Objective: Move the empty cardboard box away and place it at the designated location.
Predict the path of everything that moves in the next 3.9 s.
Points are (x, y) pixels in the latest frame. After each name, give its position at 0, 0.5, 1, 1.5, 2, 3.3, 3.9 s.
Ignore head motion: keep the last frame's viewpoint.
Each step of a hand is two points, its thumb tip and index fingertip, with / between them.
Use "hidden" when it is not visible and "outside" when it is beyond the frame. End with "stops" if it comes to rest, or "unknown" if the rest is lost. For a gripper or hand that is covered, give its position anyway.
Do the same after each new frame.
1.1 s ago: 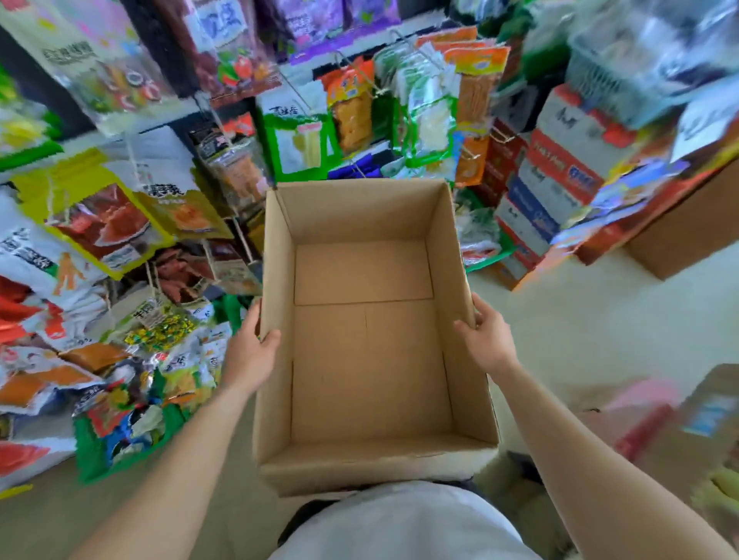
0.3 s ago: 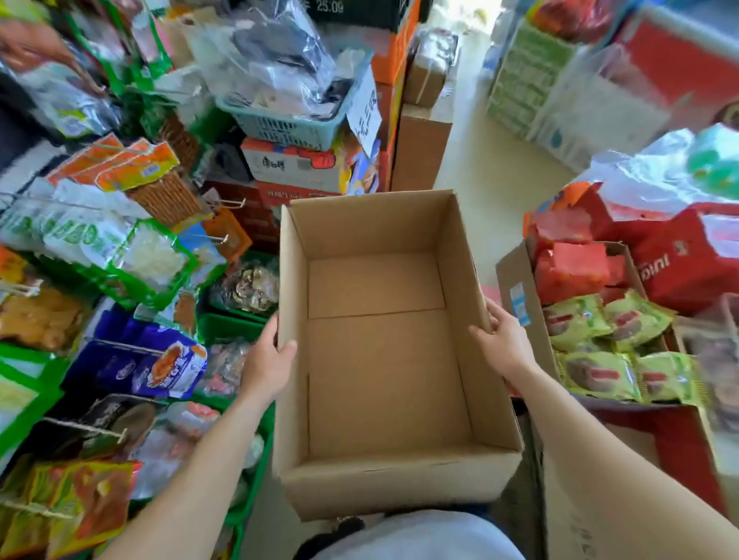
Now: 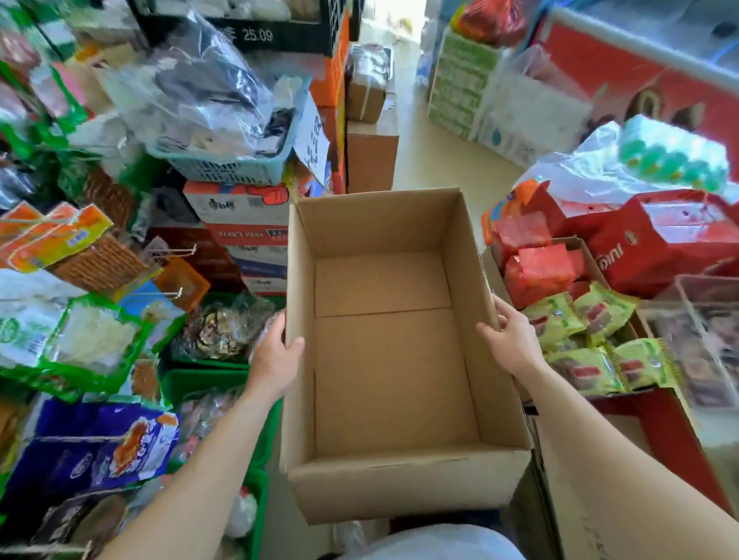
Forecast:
empty open cardboard box: (395, 350) (422, 240) (422, 176) (406, 137) (405, 159) (384, 237) (380, 239)
left hand: (299, 336)/(280, 311) (350, 215)/(336, 197) (364, 155)/(351, 138) (355, 126)/(348, 116) (359, 153)/(351, 145) (354, 239)/(348, 236) (351, 239)/(346, 240)
right hand: (481, 324)/(484, 290) (491, 229)/(496, 207) (483, 166)/(489, 150) (455, 131)/(461, 120) (449, 156)/(454, 147) (412, 234)/(416, 226) (407, 238)/(413, 231)

